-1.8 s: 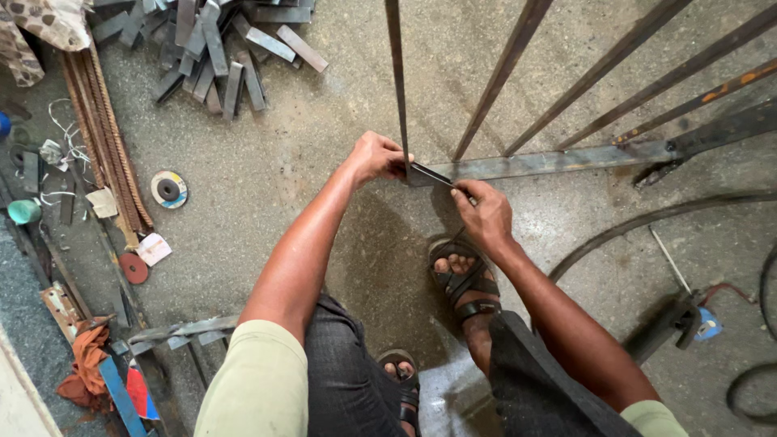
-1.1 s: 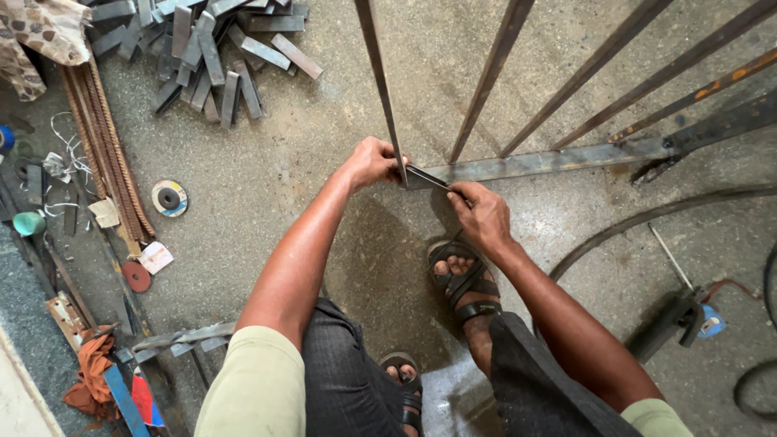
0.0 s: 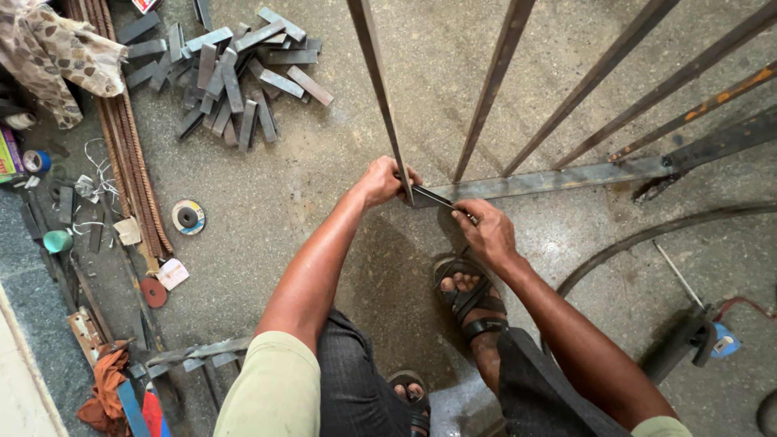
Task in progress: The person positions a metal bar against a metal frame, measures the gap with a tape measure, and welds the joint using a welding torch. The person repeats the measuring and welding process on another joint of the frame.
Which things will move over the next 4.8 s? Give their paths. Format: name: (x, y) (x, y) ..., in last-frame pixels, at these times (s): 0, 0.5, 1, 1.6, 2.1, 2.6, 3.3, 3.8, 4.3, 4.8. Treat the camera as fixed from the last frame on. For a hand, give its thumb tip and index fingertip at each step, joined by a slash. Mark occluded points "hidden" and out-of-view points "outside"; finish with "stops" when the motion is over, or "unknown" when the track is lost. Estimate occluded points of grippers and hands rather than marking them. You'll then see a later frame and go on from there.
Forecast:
white and green tape measure: hidden hidden (503, 256) (586, 381) hidden hidden (421, 314) (408, 313) (401, 304) (399, 305)
right hand: (456, 215)/(457, 207) (456, 212)/(456, 206) (500, 243)/(502, 234) (639, 423)/(576, 358) outside outside/(529, 428) (417, 292)/(414, 290) (411, 292)/(408, 294) (403, 280)/(403, 286) (402, 281)/(404, 287)

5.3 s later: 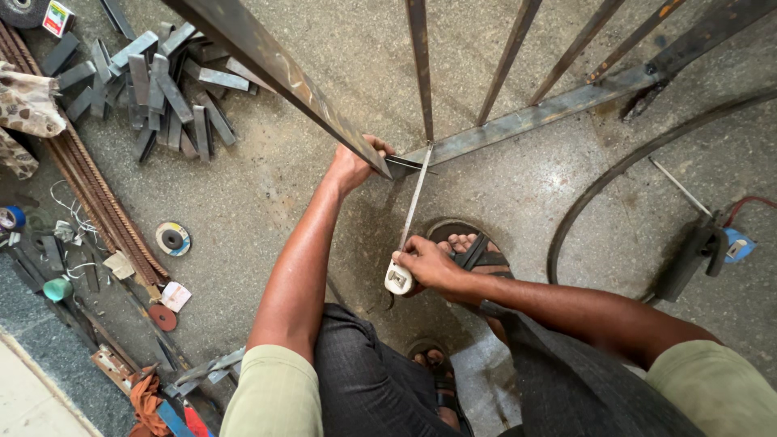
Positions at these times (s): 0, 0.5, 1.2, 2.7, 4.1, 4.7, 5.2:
white and green tape measure: (398, 278) (398, 279) (402, 282) (413, 288) (420, 287) (457, 263) (551, 208)
right hand: (395, 254)/(401, 258) (395, 255)/(401, 260) (397, 257)/(403, 260) (406, 262)/(413, 265) (415, 262)/(421, 266) (455, 243)/(452, 217) (467, 201)/(468, 185)

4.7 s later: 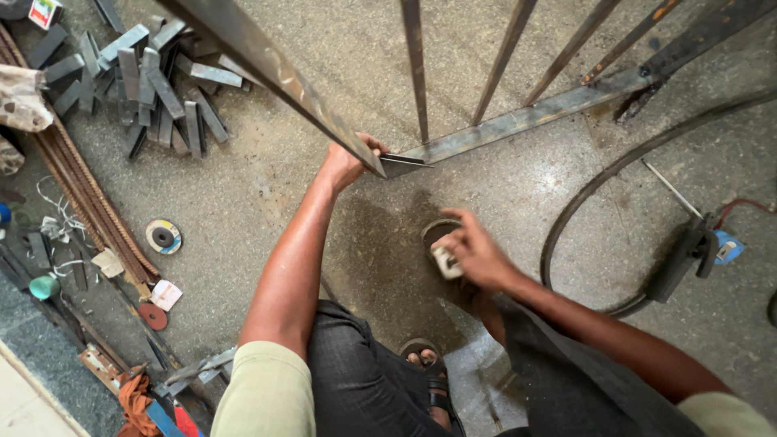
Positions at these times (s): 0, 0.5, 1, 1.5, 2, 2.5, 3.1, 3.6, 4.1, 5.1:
short flat metal bar piece: (404, 160) (394, 161) (378, 165) (384, 161) (382, 166) (381, 166) (390, 164) (391, 168) (404, 161) (417, 158)
white and green tape measure: (448, 260) (529, 209) stops
black welding electrode holder with rod: (685, 255) (685, 255) (685, 255) (685, 255) (685, 255) (685, 255) (685, 255) (685, 255) (685, 255) (688, 286)
left hand: (379, 151)/(384, 150) (367, 154)/(373, 151) (364, 157)/(367, 157) (358, 156)/(365, 147) (370, 188)/(363, 155) (355, 162)/(356, 142) (379, 155)/(372, 157) (379, 162)/(368, 156) (382, 155)/(369, 153) (396, 152)/(383, 151)
right hand: (449, 240)/(446, 214) (462, 199)/(463, 183) (394, 178)/(385, 162) (394, 172)/(387, 161) (396, 172)/(387, 160) (396, 172)/(388, 160) (404, 175)/(397, 164) (406, 178)/(398, 165) (426, 183)/(420, 152) (718, 267)/(691, 269)

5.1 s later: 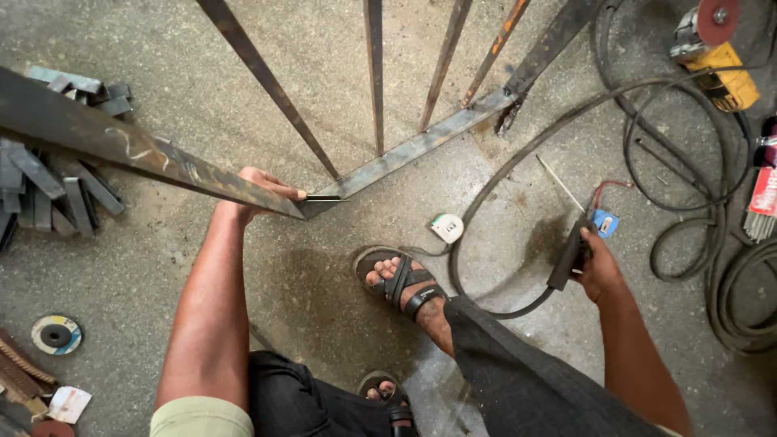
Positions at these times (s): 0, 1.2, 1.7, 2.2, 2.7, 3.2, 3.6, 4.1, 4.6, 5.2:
short flat metal bar piece: (323, 198) (325, 201) (323, 203) (313, 201) (316, 201) (310, 210) stops
black welding electrode holder with rod: (572, 251) (531, 169) (524, 161) (521, 167) (477, 199) (362, 292) (358, 292) (354, 289) (355, 284) (344, 292)
left hand: (301, 196)/(290, 199) (301, 199)/(291, 197) (301, 201)/(291, 198) (290, 203)/(282, 199) (290, 201)/(281, 201) (286, 207)/(269, 194) (290, 208)/(275, 199) (283, 204)/(283, 199) (291, 211)/(276, 208) (286, 208)/(263, 195)
right hand: (584, 230)/(570, 238) (514, 191)/(556, 131) (508, 186)/(546, 122) (503, 190)/(551, 131) (470, 213)/(491, 173) (393, 303)/(361, 254) (384, 304)/(354, 257) (379, 303)/(349, 256) (377, 304)/(354, 245) (374, 287)/(331, 265)

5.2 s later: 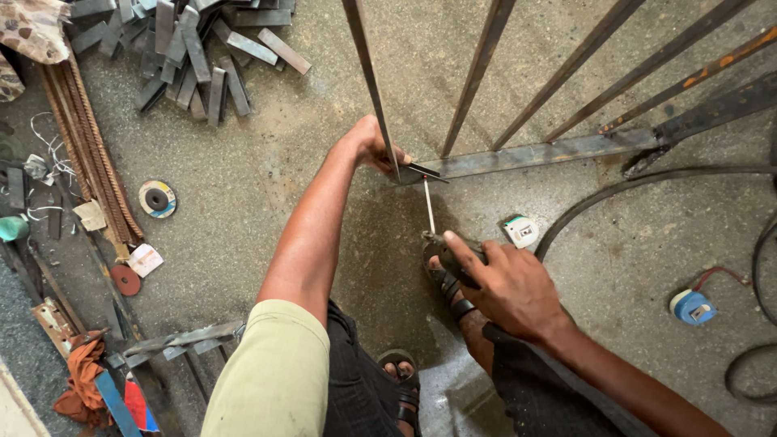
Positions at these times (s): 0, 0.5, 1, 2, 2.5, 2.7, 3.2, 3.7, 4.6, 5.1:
short flat metal bar piece: (425, 171) (427, 170) (430, 168) (425, 167) (435, 169) (432, 170) (446, 167) (439, 166) stops
black welding electrode holder with rod: (455, 259) (474, 249) (460, 256) (609, 267) (705, 248) (693, 245) (694, 261) (693, 247) (505, 270) (484, 262)
left hand: (407, 153)/(388, 131) (407, 157)/(394, 140) (411, 149)/(397, 130) (405, 156)/(395, 145) (413, 160)/(400, 151) (411, 159)/(399, 151) (423, 154)/(410, 143) (418, 150)/(405, 144) stops
right hand: (466, 267)/(446, 228) (470, 278)/(467, 214) (457, 294)/(453, 229) (579, 295)/(629, 228) (660, 258)/(756, 222) (650, 255)/(741, 220) (646, 271)/(737, 238) (650, 259)/(735, 224) (494, 300)/(497, 233) (476, 286)/(483, 227)

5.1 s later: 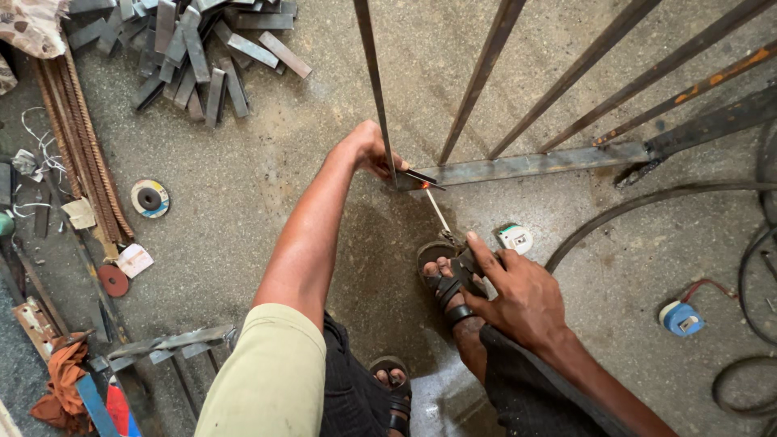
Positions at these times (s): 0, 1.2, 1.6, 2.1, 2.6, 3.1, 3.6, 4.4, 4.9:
short flat metal bar piece: (422, 178) (428, 184) (426, 183) (422, 185) (413, 194) (426, 173) stops
black welding electrode holder with rod: (471, 269) (463, 282) (471, 288) (531, 284) (625, 315) (641, 319) (643, 319) (619, 282) (610, 273)
left hand: (403, 163)/(389, 155) (406, 166)/(392, 149) (407, 169)/(392, 149) (403, 170)/(398, 160) (378, 188)/(391, 178) (383, 177)/(393, 171) (388, 201)/(390, 172) (380, 178)/(379, 160) (321, 142)/(321, 133)
right hand: (464, 293)/(470, 235) (467, 317)/(466, 257) (466, 314)/(476, 253) (510, 310)/(544, 246) (586, 321)/(648, 298) (603, 323)/(663, 306) (632, 323)/(645, 299) (598, 283)/(615, 281) (585, 252)/(615, 255)

